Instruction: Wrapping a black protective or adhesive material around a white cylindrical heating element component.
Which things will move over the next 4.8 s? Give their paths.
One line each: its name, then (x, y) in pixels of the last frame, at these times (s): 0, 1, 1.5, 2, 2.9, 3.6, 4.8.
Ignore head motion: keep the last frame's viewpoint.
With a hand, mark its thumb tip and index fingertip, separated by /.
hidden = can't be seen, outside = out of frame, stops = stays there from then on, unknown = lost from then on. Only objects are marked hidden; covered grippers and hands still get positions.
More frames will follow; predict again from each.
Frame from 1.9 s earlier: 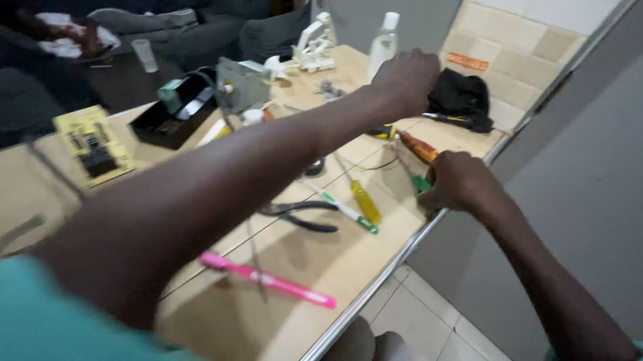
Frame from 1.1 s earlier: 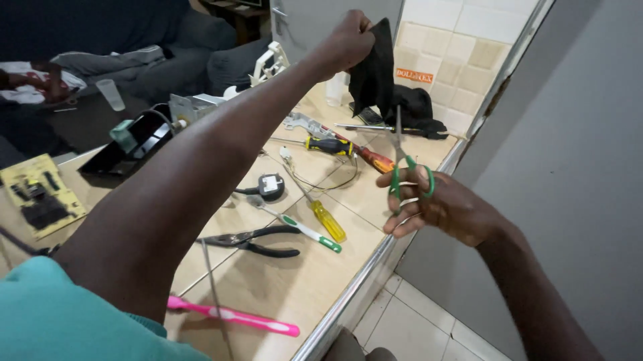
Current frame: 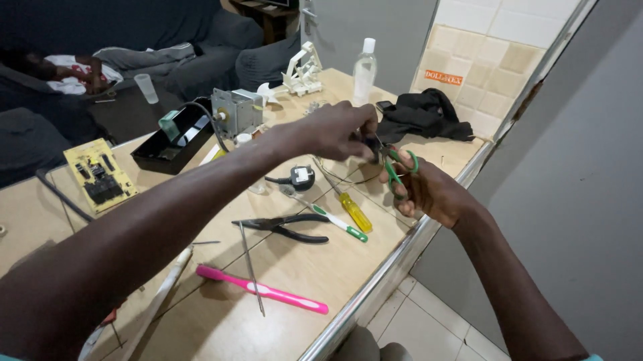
green-handled scissors: (392, 162) (376, 162) (381, 155) (386, 156) (385, 156) (386, 166) (385, 165)
large black cloth: (420, 118) (402, 122) (404, 123) (402, 126) (401, 129) (398, 131) (396, 134)
left hand: (373, 158)/(370, 131) (340, 103)/(353, 129) (371, 128)/(362, 121) (374, 133)/(375, 125) (378, 149)/(376, 140) (374, 155)/(373, 147) (372, 134)/(367, 113)
right hand: (402, 149)/(388, 179) (380, 175)/(364, 186) (390, 169)/(370, 179) (407, 166)/(374, 182) (404, 163)/(375, 183) (399, 186)/(380, 195) (395, 178)/(370, 188)

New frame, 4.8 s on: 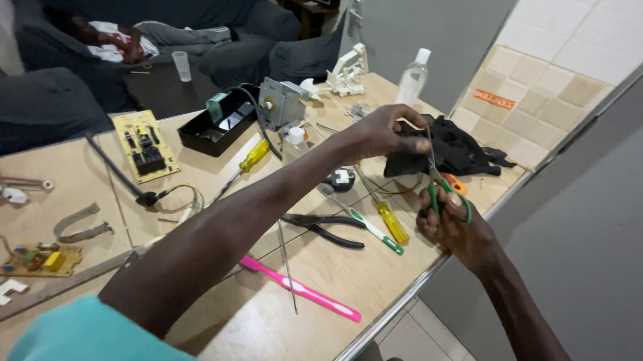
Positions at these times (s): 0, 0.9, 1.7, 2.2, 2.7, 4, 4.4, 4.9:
green-handled scissors: (437, 178) (435, 179) (437, 173) (431, 173) (431, 168) (495, 144) (475, 121) (486, 126)
large black cloth: (452, 148) (463, 149) (462, 155) (463, 156) (466, 156) (459, 151) (460, 145) (465, 144)
small black cloth piece: hidden hidden hidden hidden hidden (408, 168) (406, 158) (336, 186)
left hand: (430, 146)/(423, 123) (425, 148)/(427, 128) (433, 167)/(428, 159) (431, 177)/(429, 164) (433, 176)/(430, 164) (402, 160)/(431, 157) (412, 155)/(428, 125) (347, 166)/(342, 178)
right hand: (448, 194)/(416, 199) (449, 195)/(412, 199) (455, 185)/(421, 190) (449, 181)/(418, 194) (450, 173)/(420, 180) (460, 164)/(466, 151) (468, 146)/(463, 132) (493, 140)/(501, 133)

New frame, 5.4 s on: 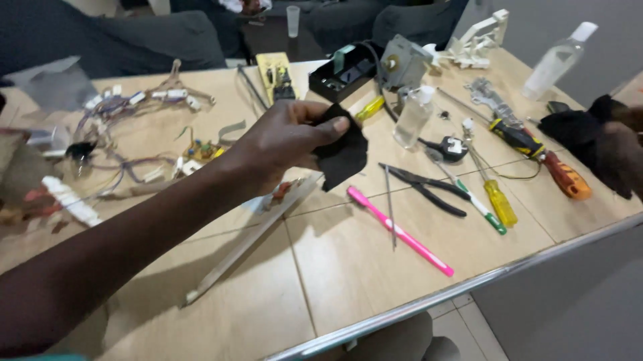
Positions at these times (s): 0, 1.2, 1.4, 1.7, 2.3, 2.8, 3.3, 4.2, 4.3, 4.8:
small black cloth piece: (342, 150) (315, 194) (310, 192) (346, 151) (349, 157) (327, 201) stops
white heating element tube: (253, 239) (284, 222) (287, 212) (289, 212) (298, 210) (272, 205) stops
small clear bottle with white cap: (414, 118) (414, 118) (414, 118) (414, 118) (414, 118) (414, 118) (411, 104) (366, 171) (365, 171) (409, 109)
left hand: (349, 123)/(355, 131) (278, 215)/(275, 223) (284, 222)/(282, 236) (285, 213)/(282, 238) (292, 215)/(291, 235) (271, 187)/(287, 213) (277, 189)/(281, 217) (276, 188)/(284, 213) (276, 188)/(283, 213) (267, 188)/(284, 209)
right hand: (589, 126)/(591, 116) (323, 187)/(324, 186) (300, 194)/(320, 201) (349, 136)/(369, 128) (354, 147)/(347, 134) (373, 161)/(382, 136) (393, 114)/(408, 98) (392, 176)/(347, 156) (391, 175)/(350, 155) (396, 129)/(412, 110)

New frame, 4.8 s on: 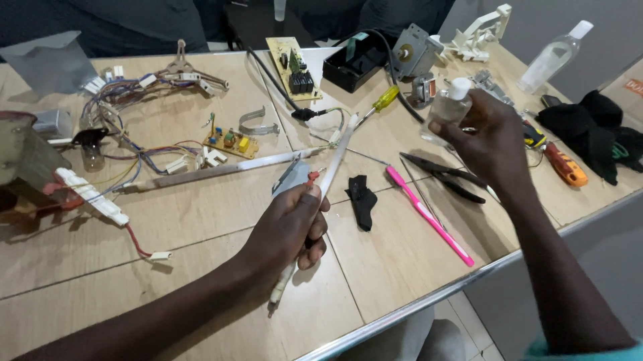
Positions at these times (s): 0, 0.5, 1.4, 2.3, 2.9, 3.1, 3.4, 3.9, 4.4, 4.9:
small black cloth piece: (362, 201) (362, 201) (327, 216) (326, 203) (343, 210) (355, 185) (346, 213) (357, 190) (343, 186) (330, 190)
white heating element tube: (314, 209) (307, 204) (291, 192) (293, 190) (292, 188) (293, 188) (295, 189) (295, 194) stops
small clear bottle with white cap: (447, 112) (425, 118) stops
left hand: (314, 188)/(327, 210) (306, 185)/(317, 207) (286, 178)/(304, 200) (287, 179)/(304, 199) (287, 180)/(305, 200) (289, 181)/(306, 201) (289, 181)/(306, 203) (289, 183)/(306, 204) stops
right hand: (428, 131)/(445, 113) (423, 151)/(431, 140) (364, 225)/(337, 189) (343, 229)/(335, 185) (344, 253)/(338, 200) (343, 224)/(346, 176) (353, 224)/(342, 214) (351, 240)/(352, 187) (334, 243)/(337, 190) (325, 248)/(316, 200)

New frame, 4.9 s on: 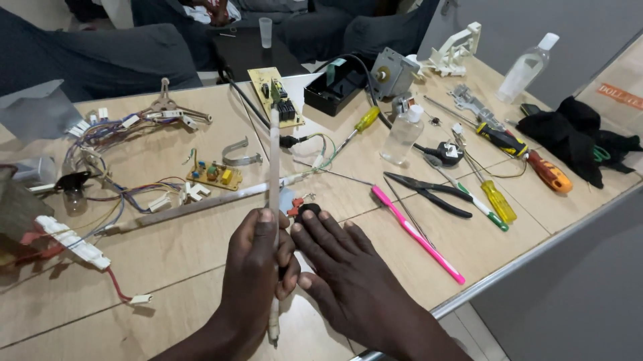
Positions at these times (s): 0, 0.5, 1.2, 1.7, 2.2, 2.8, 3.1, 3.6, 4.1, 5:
small black cloth piece: (308, 213) (340, 218) (311, 221) (318, 219) (325, 216) (348, 234) (326, 218) (358, 194) (319, 220) (321, 222)
white heating element tube: (274, 221) (273, 222) (267, 215) (259, 218) (265, 212) (297, 227) (313, 245) (320, 255) (306, 258) (307, 257)
left hand: (268, 211)/(287, 232) (266, 210)/(287, 228) (259, 204)/(280, 223) (251, 199)/(273, 217) (258, 201)/(282, 216) (294, 211)/(311, 232) (314, 229)/(327, 257) (320, 233)/(327, 267) (317, 224)/(330, 259) (319, 226)/(330, 259)
right hand: (305, 273)/(295, 224) (339, 231)/(330, 229) (340, 242)/(302, 223) (317, 252)/(284, 247) (339, 224)/(327, 221) (349, 236)/(346, 230) (319, 227)/(328, 212) (354, 196)/(359, 184) (345, 225)/(327, 216) (350, 248)/(331, 216)

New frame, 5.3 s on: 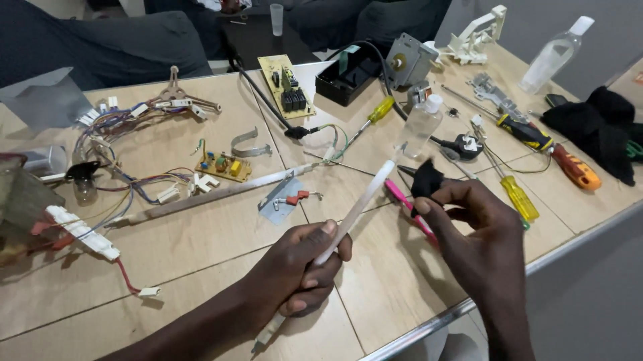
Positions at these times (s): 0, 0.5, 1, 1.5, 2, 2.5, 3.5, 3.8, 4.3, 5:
small black cloth piece: (426, 183) (355, 198) (383, 174) (341, 168) (380, 173) (379, 163) (393, 183) (410, 188) (371, 212) (386, 213)
white heating element tube: (327, 253) (343, 242) (348, 245) (336, 238) (354, 247) (358, 240) (347, 246) (357, 252) (349, 244) (347, 253)
left hand: (334, 218)/(343, 257) (338, 225)/(345, 263) (342, 233)/(351, 276) (334, 230)/(349, 267) (344, 239)/(358, 280) (371, 253)/(359, 270) (368, 248)/(345, 265) (355, 226)/(363, 281) (371, 245)/(342, 264) (370, 253)/(338, 269)
right hand: (418, 202)/(430, 206) (370, 200)/(378, 183) (401, 161)/(381, 155) (372, 166)/(342, 161) (398, 171)/(368, 159) (402, 153)/(377, 153) (412, 172)/(385, 168) (441, 179)/(407, 175) (395, 200)/(366, 189) (418, 188)/(377, 202)

